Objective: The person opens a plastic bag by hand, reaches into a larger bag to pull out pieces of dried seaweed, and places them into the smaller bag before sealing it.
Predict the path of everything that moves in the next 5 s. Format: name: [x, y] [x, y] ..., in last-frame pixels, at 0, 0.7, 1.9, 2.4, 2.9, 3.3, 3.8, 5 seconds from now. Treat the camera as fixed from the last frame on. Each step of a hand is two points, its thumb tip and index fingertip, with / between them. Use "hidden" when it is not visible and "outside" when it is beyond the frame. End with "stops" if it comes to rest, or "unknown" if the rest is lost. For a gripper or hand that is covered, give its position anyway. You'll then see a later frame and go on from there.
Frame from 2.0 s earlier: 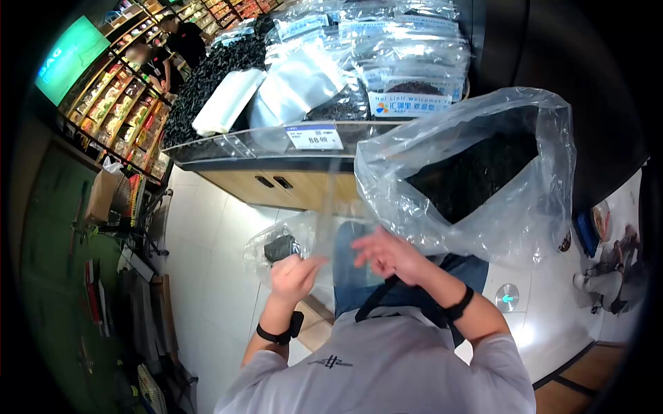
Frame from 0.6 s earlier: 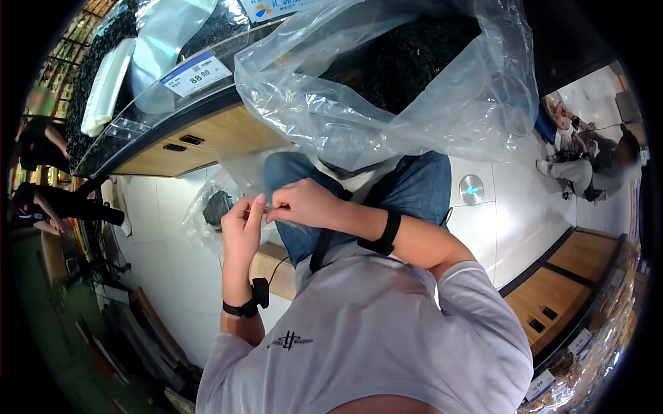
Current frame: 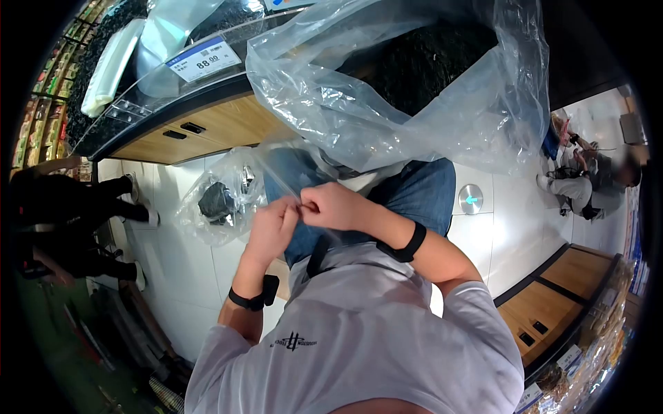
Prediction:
small clear zip bag: [290, 186] [298, 184] [310, 198] [323, 177] [315, 182] [318, 183] [316, 181] [314, 179]
left hand: [294, 201]/[297, 205] [301, 198]/[303, 209] [309, 203]/[313, 218] [283, 176]/[304, 191] [262, 176]/[287, 181] [283, 182]/[299, 185] [321, 192]/[317, 203] [324, 197]/[328, 208]
right hand: [302, 211]/[314, 208] [306, 206]/[310, 202] [325, 201]/[318, 214] [340, 189]/[343, 199] [332, 189]/[331, 199] [329, 196]/[332, 201] [320, 207]/[326, 203] [326, 203]/[334, 199]

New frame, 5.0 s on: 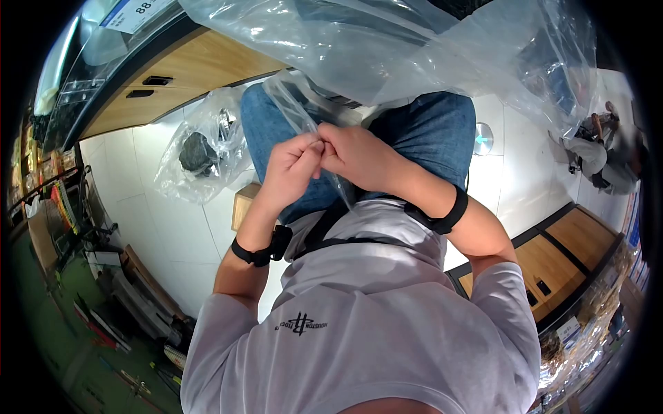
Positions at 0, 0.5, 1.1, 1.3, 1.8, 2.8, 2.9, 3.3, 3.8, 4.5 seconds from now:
small clear zip bag: [302, 119] [304, 131] [311, 112] [311, 119] [311, 137] [320, 136] [318, 137] [313, 133] [301, 163] [313, 149]
left hand: [318, 142]/[324, 157] [315, 148]/[320, 163] [320, 133]/[314, 140] [311, 130]/[307, 138] [264, 136]/[258, 140] [315, 171]/[302, 172] [309, 173]/[296, 174] [294, 149]/[280, 162] [267, 122]/[258, 138] [258, 129]/[261, 118]
right hand: [320, 152]/[331, 145] [327, 152]/[329, 146] [330, 150]/[341, 141] [338, 144]/[349, 137] [372, 124]/[388, 126] [358, 99]/[332, 88] [357, 103]/[323, 94] [354, 160]/[351, 160] [338, 211]/[294, 218] [337, 250]/[336, 211]

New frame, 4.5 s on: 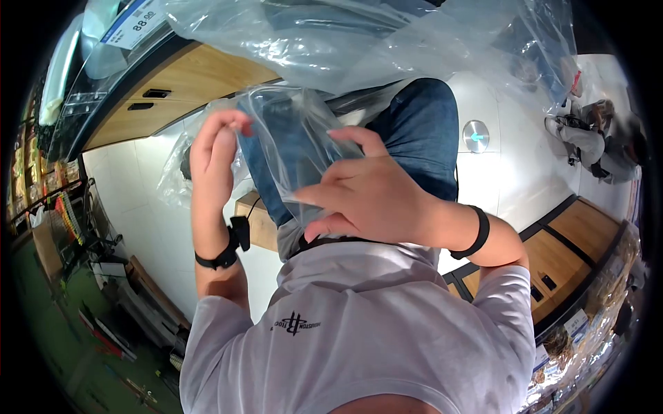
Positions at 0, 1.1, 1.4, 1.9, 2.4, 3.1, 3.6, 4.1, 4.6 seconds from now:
small clear zip bag: [290, 145] [297, 157] [306, 144] [296, 147] [292, 162] [272, 163] [271, 168] [284, 163] [265, 173]
left hand: [242, 130]/[245, 120] [219, 211]/[235, 189] [217, 207]/[224, 196] [200, 205]/[203, 206] [216, 218]/[216, 225] [303, 213]/[292, 170] [276, 214]/[266, 193] [241, 217]/[234, 201] [201, 193]/[198, 181]
right hand: [317, 239]/[313, 200] [365, 238]/[347, 205] [376, 211]/[356, 195] [380, 199]/[376, 188] [372, 212]/[379, 198] [328, 190]/[323, 127] [350, 147]/[344, 99] [342, 138]/[351, 136] [356, 201]/[366, 194]

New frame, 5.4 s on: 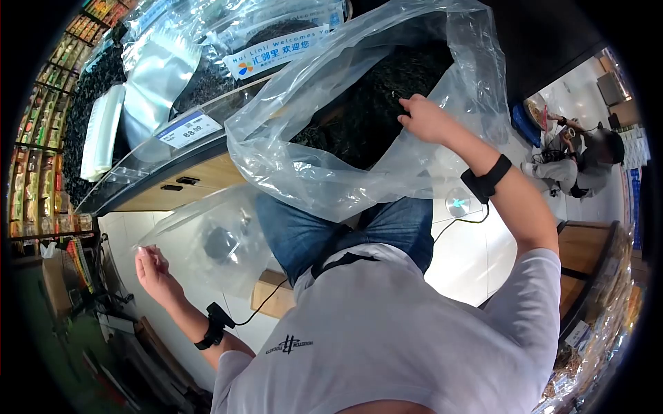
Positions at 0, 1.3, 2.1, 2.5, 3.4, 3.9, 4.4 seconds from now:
small clear zip bag: [212, 238] [72, 182] [177, 52] [169, 76] [157, 75] stops
round cake of dried seaweed: [388, 93] [388, 93] [388, 93] [388, 93] [388, 93] [364, 102] [371, 112]
left hand: [142, 245]/[154, 246] [29, 255]/[34, 248] [179, 12]/[182, 0] [171, 41]/[165, 20] [125, 60]/[113, 51] [135, 54]/[123, 58] [281, 155]/[279, 113]
right hand: [400, 116]/[399, 100] [378, 120]/[384, 96] [326, 206]/[308, 187] [370, 112]/[373, 108] [373, 138]/[371, 109] [378, 120]/[383, 91] [406, 92]/[412, 81]

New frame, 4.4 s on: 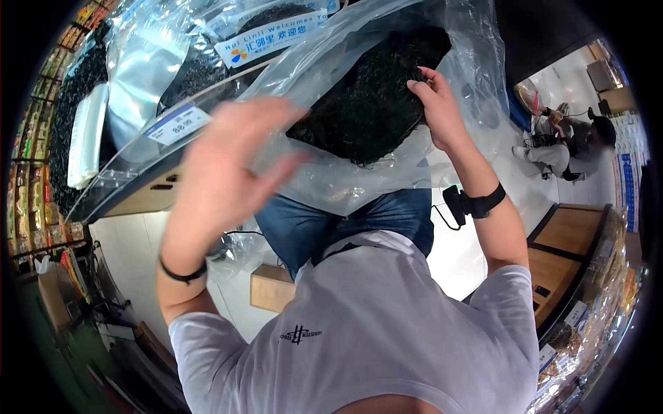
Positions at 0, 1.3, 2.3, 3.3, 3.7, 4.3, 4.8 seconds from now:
round cake of dried seaweed: [375, 98] [415, 92] [431, 101] [421, 104] [362, 82] [384, 92] [393, 91]
left hand: [291, 144]/[289, 99] [378, 188]/[379, 169] [402, 176]/[413, 150] [387, 147]/[400, 115] [308, 90]/[320, 89] [321, 93]/[342, 95] [333, 103]/[347, 100]
right hand: [410, 77]/[414, 67] [467, 107]/[471, 94] [491, 126]/[486, 104] [477, 119]/[465, 98] [472, 109]/[460, 93] [455, 105]/[435, 94] [449, 110]/[452, 85]

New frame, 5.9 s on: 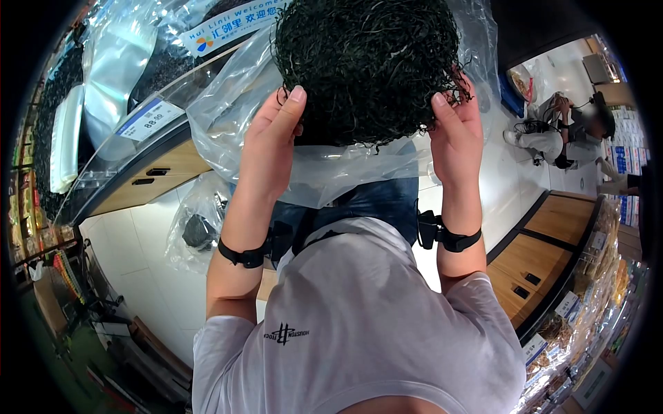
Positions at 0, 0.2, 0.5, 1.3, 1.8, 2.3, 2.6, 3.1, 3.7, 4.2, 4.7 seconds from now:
round cake of dried seaweed: [367, 67] [368, 67] [380, 61] [373, 70] [299, 87] [292, 95] [289, 97] [285, 103] [283, 108] [282, 103] [278, 101]
left hand: [297, 88]/[308, 94] [301, 89]/[309, 93] [309, 84]/[308, 80] [351, 104]/[348, 67] [289, 98]/[275, 84] [288, 125]/[274, 111] [285, 128]/[274, 116] [277, 125]/[271, 114] [252, 113]/[259, 102] [262, 110]/[261, 105] [257, 108]/[258, 101]
right hand: [435, 92]/[443, 63] [435, 93]/[442, 63] [439, 90]/[442, 66] [387, 103]/[406, 60] [392, 85]/[396, 69] [369, 77]/[368, 55] [364, 77]/[361, 50] [360, 79]/[356, 61] [365, 78]/[361, 56] [364, 83]/[367, 62] [362, 54]/[375, 47]

